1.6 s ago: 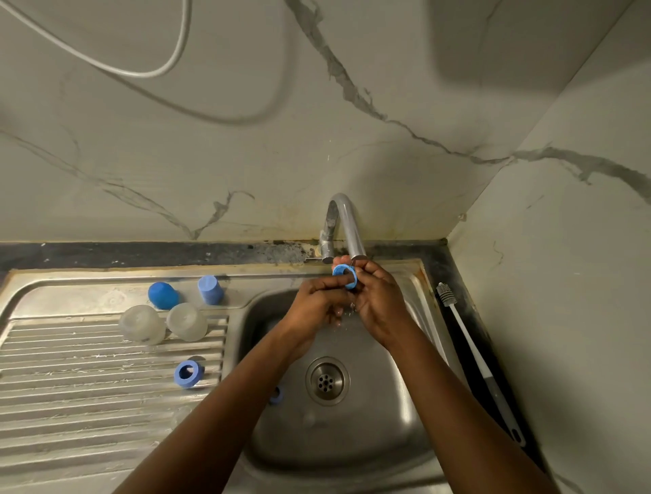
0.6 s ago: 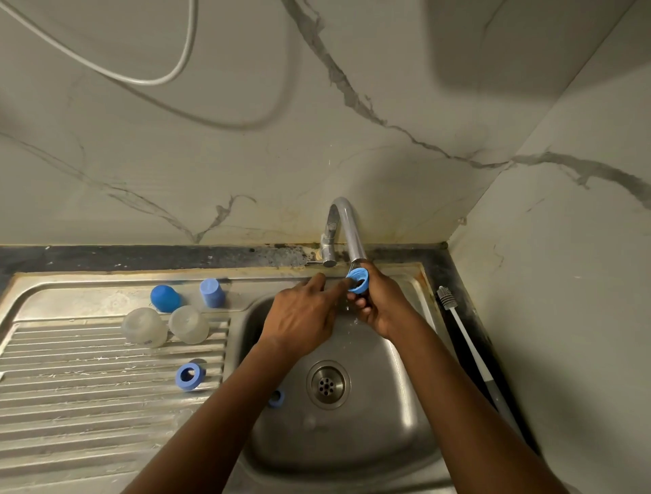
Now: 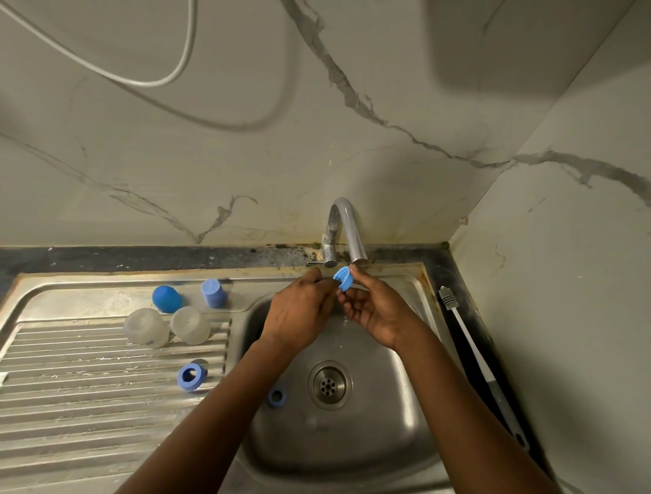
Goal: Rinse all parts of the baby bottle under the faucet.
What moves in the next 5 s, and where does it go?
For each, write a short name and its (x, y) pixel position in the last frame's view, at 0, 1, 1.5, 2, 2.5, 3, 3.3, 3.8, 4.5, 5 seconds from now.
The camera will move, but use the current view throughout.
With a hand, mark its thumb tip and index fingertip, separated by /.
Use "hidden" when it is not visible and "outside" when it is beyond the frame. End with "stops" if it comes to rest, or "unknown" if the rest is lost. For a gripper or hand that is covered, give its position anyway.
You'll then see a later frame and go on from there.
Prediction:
bright blue screw ring: (344, 278) (329, 307) (273, 338) (197, 378) (138, 383) (145, 383) stops
clear silicone nipple: hidden hidden hidden hidden hidden hidden hidden hidden (331, 316) (347, 276)
left hand: (335, 290)/(334, 287) (328, 315)/(330, 321) (260, 333)/(267, 329) (208, 391)/(187, 374) (150, 387)/(128, 374) (167, 379)/(151, 363) (233, 377)/(224, 365) (281, 413)/(279, 400) (315, 334)/(315, 326) (343, 277)/(354, 283)
right hand: (349, 269)/(337, 280) (336, 298)/(323, 316) (282, 330)/(278, 332) (199, 367)/(205, 363) (209, 370)/(208, 371) (234, 360)/(232, 359) (268, 370)/(267, 369) (310, 425)/(312, 415) (338, 319)/(339, 312) (355, 269)/(353, 277)

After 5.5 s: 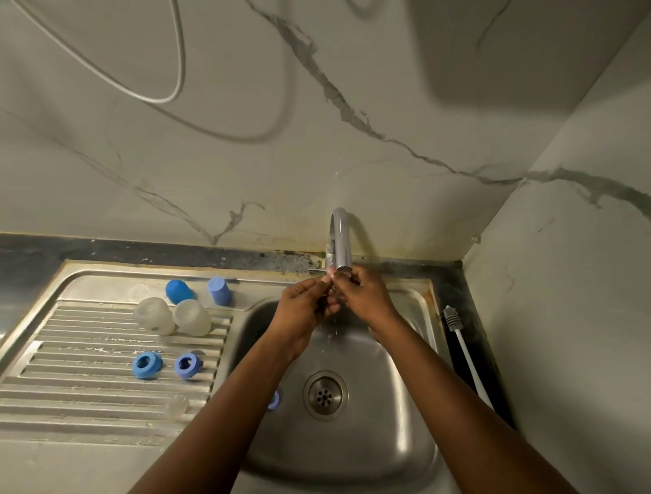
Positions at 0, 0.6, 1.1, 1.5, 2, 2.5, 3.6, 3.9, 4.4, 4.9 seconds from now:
clear silicone nipple: (331, 282) (340, 284) (338, 287) (341, 287) (343, 283) (345, 284) (337, 284) (337, 284) (336, 280) (345, 281)
left hand: (328, 280)/(341, 283) (333, 277)/(343, 286) (329, 275)/(339, 283) (331, 276)/(339, 284) (335, 295)/(338, 279) (340, 307)/(344, 281) (338, 295)/(337, 288) (338, 294)/(335, 284) (340, 283)/(347, 281) (347, 290)/(337, 282)
right hand: (331, 267)/(332, 280) (343, 272)/(341, 279) (340, 284)/(338, 273) (337, 291)/(339, 280) (352, 279)/(342, 278) (348, 274)/(343, 295) (338, 275)/(333, 289) (340, 280)/(332, 281) (346, 287)/(339, 276) (348, 290)/(339, 277)

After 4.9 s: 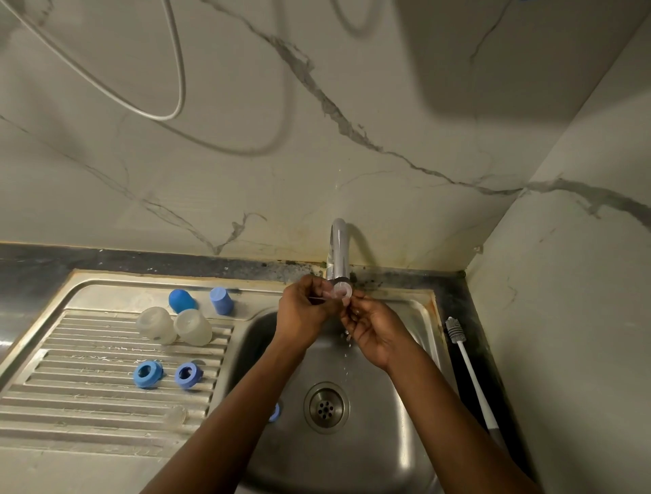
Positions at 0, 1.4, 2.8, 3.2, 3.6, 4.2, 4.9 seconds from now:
clear silicone nipple: (343, 291) (274, 362) (128, 414) (131, 413) stops
periwinkle bottle cap: hidden hidden hidden hidden (262, 349) (281, 330) (310, 303)
left hand: (345, 300)/(335, 292) (280, 368)/(273, 358) (138, 413)/(123, 394) (181, 372)/(172, 360) (246, 366)/(241, 354) (243, 367)/(243, 355) (310, 319)/(311, 296)
right hand: (346, 300)/(338, 288) (289, 348)/(287, 350) (228, 386)/(226, 387) (253, 356)/(251, 359) (295, 360)/(286, 349) (269, 348)/(272, 349) (336, 292)/(344, 287)

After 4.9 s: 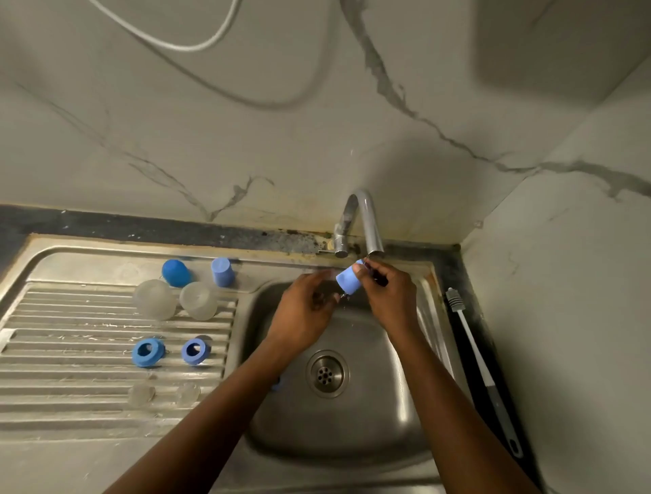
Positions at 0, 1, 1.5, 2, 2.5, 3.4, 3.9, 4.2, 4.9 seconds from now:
periwinkle bottle cap: (350, 278) (354, 257) (354, 258) (356, 263) (359, 265) (364, 264) (367, 263) (367, 269) (363, 262)
left hand: (336, 294)/(334, 269) (352, 257)/(354, 247) (356, 263)/(351, 246) (369, 274)/(362, 248) (363, 296)/(371, 275) (353, 294)/(363, 276) (374, 278)/(383, 271) (362, 293)/(370, 271) (369, 265)/(373, 289)
right hand: (358, 266)/(362, 261) (364, 252)/(358, 251) (369, 258)/(362, 253) (367, 258)/(357, 257) (368, 259)/(356, 261) (369, 258)/(358, 267) (375, 266)/(361, 262) stops

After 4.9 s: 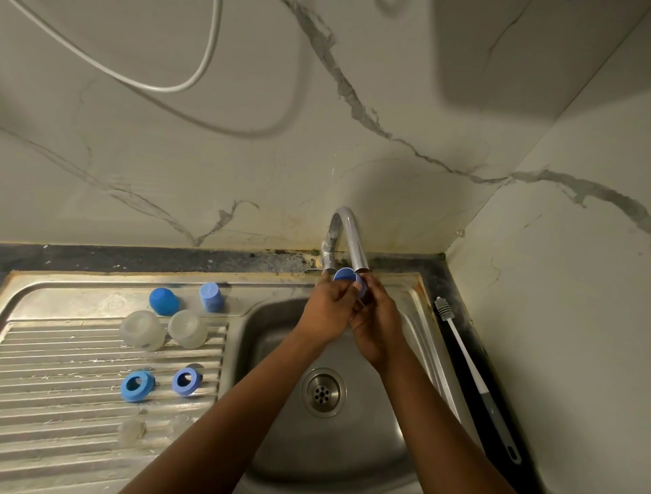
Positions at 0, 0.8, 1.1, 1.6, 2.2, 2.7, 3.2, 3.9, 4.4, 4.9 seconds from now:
periwinkle bottle cap: (349, 281) (350, 282) (352, 283) (350, 276) (354, 287) (354, 292) (343, 309) (215, 311) (78, 305) (110, 305)
left hand: (356, 282)/(362, 304) (356, 291)/(362, 292) (355, 291)/(360, 293) (358, 280)/(367, 293) (331, 317)/(346, 273) (340, 310)/(347, 288) (344, 328)/(340, 297) (223, 320)/(205, 296) (91, 313)/(66, 296) (117, 313)/(99, 299)
right hand: (367, 281)/(348, 273) (365, 277)/(349, 273) (363, 276)/(346, 277) (363, 274)/(349, 270) (366, 277)/(356, 277) (367, 281)/(362, 279) (333, 304)/(347, 294) (251, 311)/(248, 307) (205, 328)/(201, 337) (210, 325)/(205, 330)

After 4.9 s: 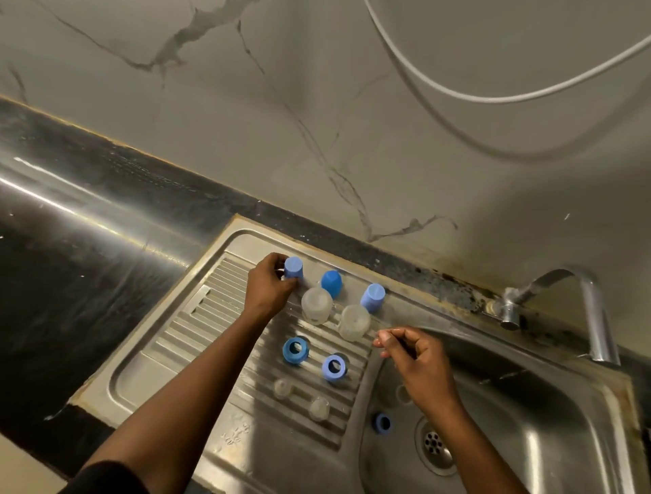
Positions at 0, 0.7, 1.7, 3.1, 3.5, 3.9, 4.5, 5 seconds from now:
translucent baby bottle: (403, 394) (403, 394) (408, 393) (546, 374) (545, 382) (556, 362) (557, 357) (569, 359)
left hand: (298, 279)/(289, 262) (307, 266)/(297, 243) (409, 377)/(417, 364) (563, 387)/(534, 342) (541, 369)/(546, 373) (568, 370)/(541, 339) (593, 372)/(571, 333) (588, 363)/(573, 333)
right hand: (384, 333)/(379, 336) (389, 342)/(383, 346) (402, 407)/(405, 378) (564, 345)/(558, 345) (563, 345)/(542, 340) (564, 355)/(542, 351) (578, 340)/(538, 338) (577, 341)/(535, 339)

